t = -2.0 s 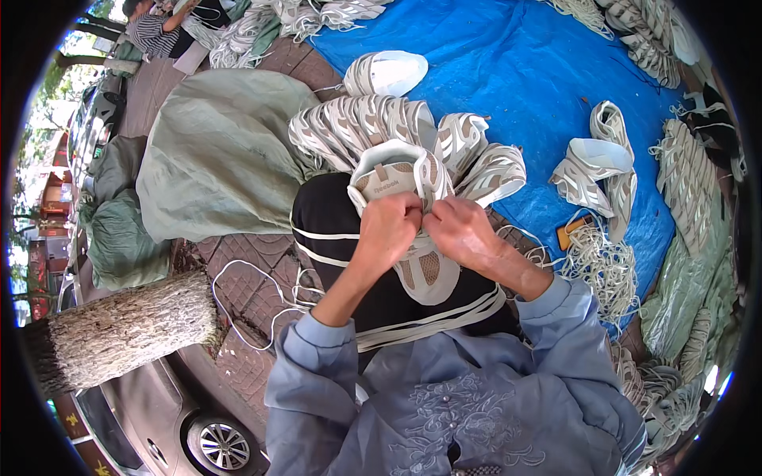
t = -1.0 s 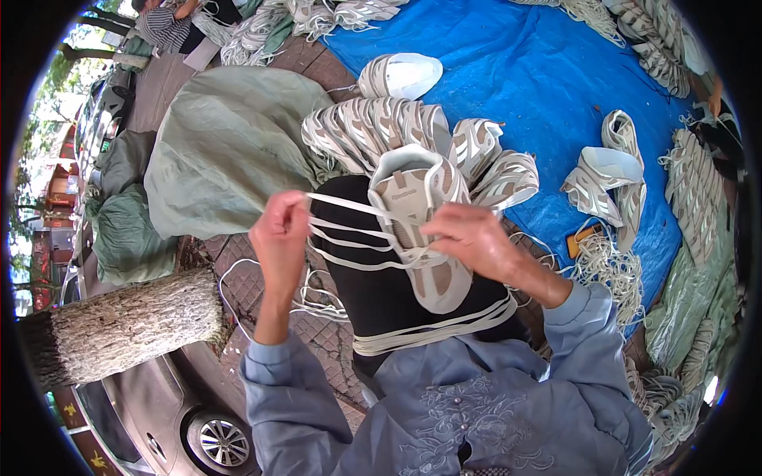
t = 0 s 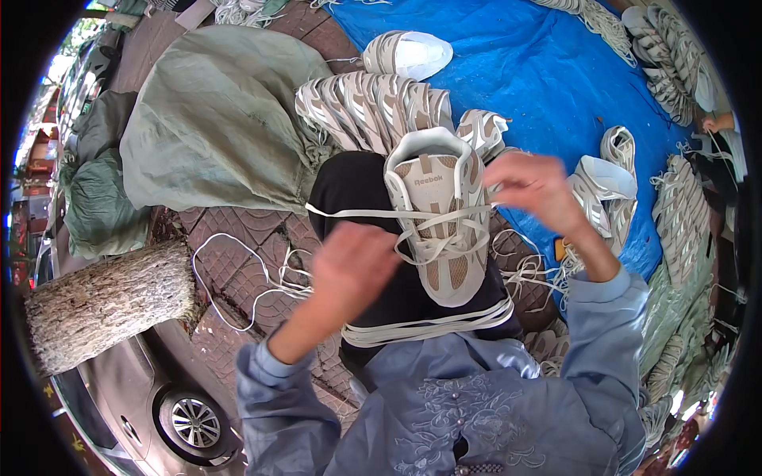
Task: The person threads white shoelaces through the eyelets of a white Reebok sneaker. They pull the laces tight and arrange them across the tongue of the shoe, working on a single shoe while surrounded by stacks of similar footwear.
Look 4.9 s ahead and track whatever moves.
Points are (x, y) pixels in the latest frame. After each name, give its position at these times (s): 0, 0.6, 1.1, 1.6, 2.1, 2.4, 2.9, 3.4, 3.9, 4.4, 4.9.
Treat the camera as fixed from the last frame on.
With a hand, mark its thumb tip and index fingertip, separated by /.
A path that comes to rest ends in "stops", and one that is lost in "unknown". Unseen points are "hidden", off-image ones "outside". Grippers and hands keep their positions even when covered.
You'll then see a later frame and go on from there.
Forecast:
left hand: (374, 244)/(373, 225) (398, 236)/(401, 233) (399, 233)/(415, 212) (411, 216)/(416, 213) (408, 212)/(414, 208) (327, 217)/(330, 216) (299, 197)/(304, 191) (189, 178)/(194, 166) (102, 244)/(103, 241) (382, 197)/(385, 194) (406, 232)/(407, 228)
right hand: (506, 196)/(499, 179) (472, 214)/(462, 207) (511, 159)/(508, 152) (488, 213)/(486, 194) (470, 248)/(459, 241) (479, 213)/(463, 204) (496, 207)/(495, 203) (684, 155)/(679, 134) (720, 159)/(716, 156) (450, 216)/(445, 215) (438, 231)/(434, 234)

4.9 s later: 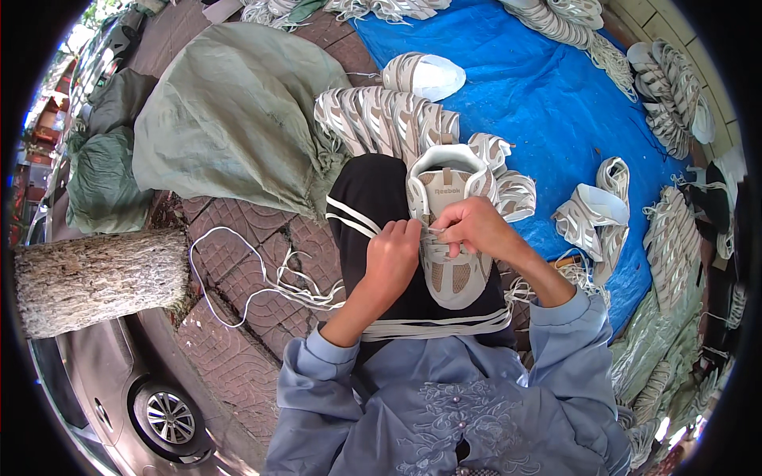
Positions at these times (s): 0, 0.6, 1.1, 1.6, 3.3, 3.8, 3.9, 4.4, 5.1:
white and beige Reebok sneaker: (452, 226) (452, 229) (452, 232) (463, 227) (466, 209) (481, 198) (482, 197) (473, 212) (459, 225)
white flat shoelace: (438, 240) (439, 246) (443, 248) (458, 243) (459, 223) (462, 217) (461, 218) (456, 223) (505, 251)
left hand: (411, 236)/(413, 232) (419, 245)/(428, 228) (425, 231)/(416, 229) (448, 222)/(448, 222) (148, 191)/(151, 183) (121, 189)/(122, 176) (105, 195)/(106, 184) (151, 180)/(157, 176) outside
right hand: (443, 236)/(439, 238) (444, 245)/(442, 246) (466, 234)/(460, 231) (480, 235)/(482, 234) (652, 167)/(647, 162) (656, 153)/(650, 151) (671, 153)/(665, 146) (666, 172)/(660, 163) outside

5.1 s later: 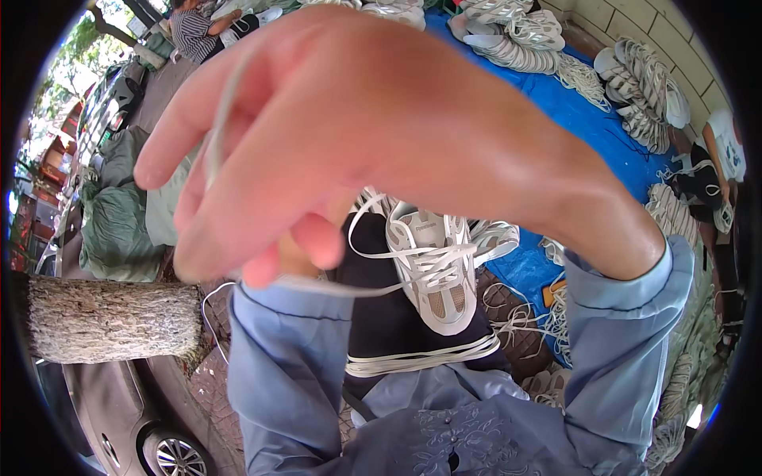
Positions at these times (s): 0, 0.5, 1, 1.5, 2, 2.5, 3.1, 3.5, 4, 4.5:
white flat shoelace: (431, 262) (430, 264) (450, 269) (444, 264) (444, 269) (439, 267) (436, 271) (448, 268) (442, 266) (442, 270)
left hand: (379, 79)/(390, 68) (354, 167)/(358, 158) (375, 354)/(385, 344) (339, 264)/(342, 245) (423, 322)/(426, 299) (454, 306)/(458, 301) (456, 319)/(459, 308) (439, 282)/(443, 277) (370, 260)/(393, 261) (424, 246)/(433, 228)
right hand: (311, 169)/(265, 149) (462, 156)/(449, 160) (694, 188)/(689, 175) (530, 245)/(524, 245) (480, 274)/(479, 268) (487, 286)/(484, 280) (481, 284)/(477, 277) (469, 269)/(467, 262) (461, 245)/(464, 246) (451, 252)/(452, 251)

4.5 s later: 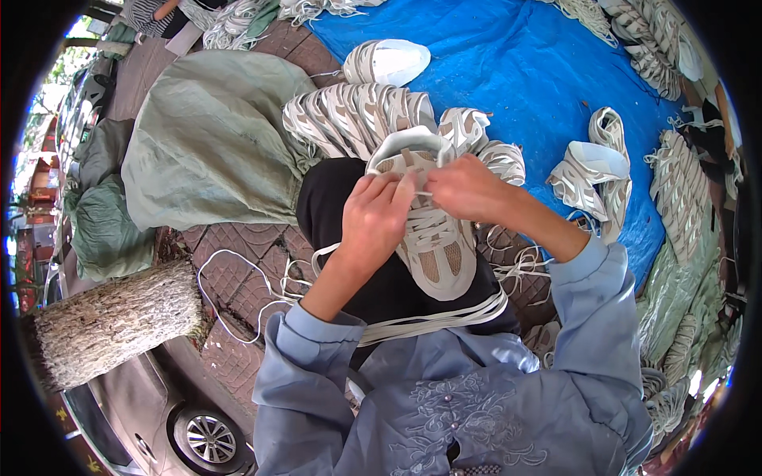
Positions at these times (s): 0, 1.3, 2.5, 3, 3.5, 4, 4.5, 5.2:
white flat shoelace: (427, 224) (420, 220) (396, 221) (385, 230) (382, 231) (413, 233) (416, 235) (420, 236)
left hand: (402, 197)/(410, 175) (388, 189)/(394, 180) (383, 179)/(382, 177) (377, 174)/(377, 174) (384, 182)/(381, 181) (387, 212)/(390, 210) (389, 219)/(395, 212) (391, 212)/(395, 210)
right hand: (438, 200)/(439, 198) (431, 192)/(430, 193) (412, 218)/(415, 215) (398, 215)/(402, 212) (404, 227)/(405, 221) (424, 214)/(422, 209) (424, 215)/(426, 215) (428, 213)/(431, 218)

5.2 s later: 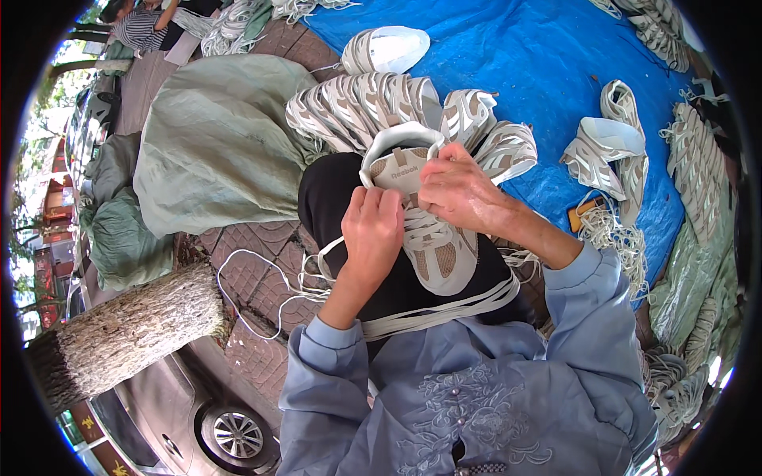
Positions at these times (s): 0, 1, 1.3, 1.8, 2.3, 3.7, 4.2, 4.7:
white flat shoelace: (424, 226) (428, 228) (427, 227) (434, 222) (435, 219) (442, 219) (430, 217) (425, 217)
left hand: (393, 203)/(396, 201) (402, 211)/(404, 203) (401, 210)/(406, 200) (410, 191)/(414, 182) (413, 186)/(414, 177) (416, 207)/(414, 187) (403, 200)/(398, 191) (402, 187)/(401, 180)
right hand: (431, 201)/(435, 206) (428, 205)/(437, 206) (431, 208)/(439, 208) (442, 193)/(441, 189) (435, 175)/(415, 163) (422, 181)/(401, 163) (432, 172)/(402, 164) (429, 176)/(403, 168)

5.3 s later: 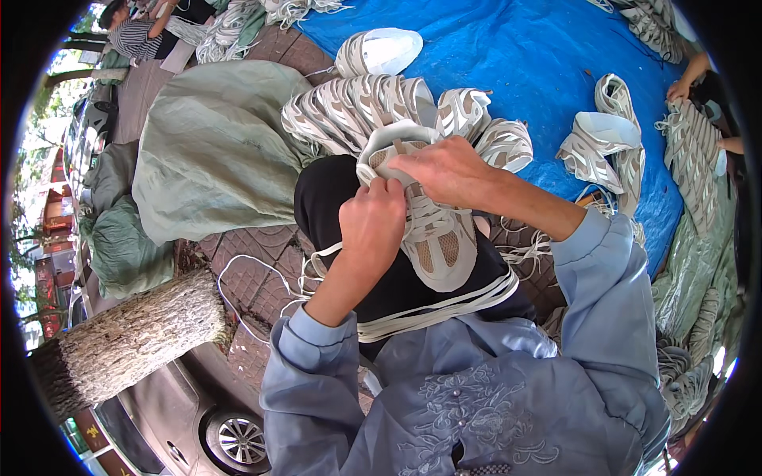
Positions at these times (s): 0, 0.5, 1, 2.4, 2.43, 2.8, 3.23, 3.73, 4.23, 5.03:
white and beige Reebok sneaker: (423, 206) (422, 206) (420, 206) (399, 187) (398, 188) (401, 193) (412, 197) (410, 199) (414, 197) (406, 202)
white flat shoelace: (425, 217) (432, 214) (424, 217) (397, 190) (396, 191) (401, 192) (413, 195) (411, 199) (417, 208) (401, 218)
left hand: (395, 199)/(389, 199) (399, 197)/(398, 190) (382, 195)/(385, 186) (111, 263)/(109, 261) (113, 267)/(111, 265) (159, 262)/(160, 263) (165, 221)/(164, 221) (152, 233)/(150, 229) (396, 200)/(395, 190) (373, 216)/(374, 205)
right hand: (423, 173)/(395, 166) (422, 175)/(403, 168) (411, 175)/(406, 170) (598, 55)/(582, 35) (599, 54)/(583, 34) (641, 44)/(630, 29) (687, 81)/(680, 70) (685, 104)/(683, 103) (418, 176)/(405, 177) (397, 188)/(378, 186)

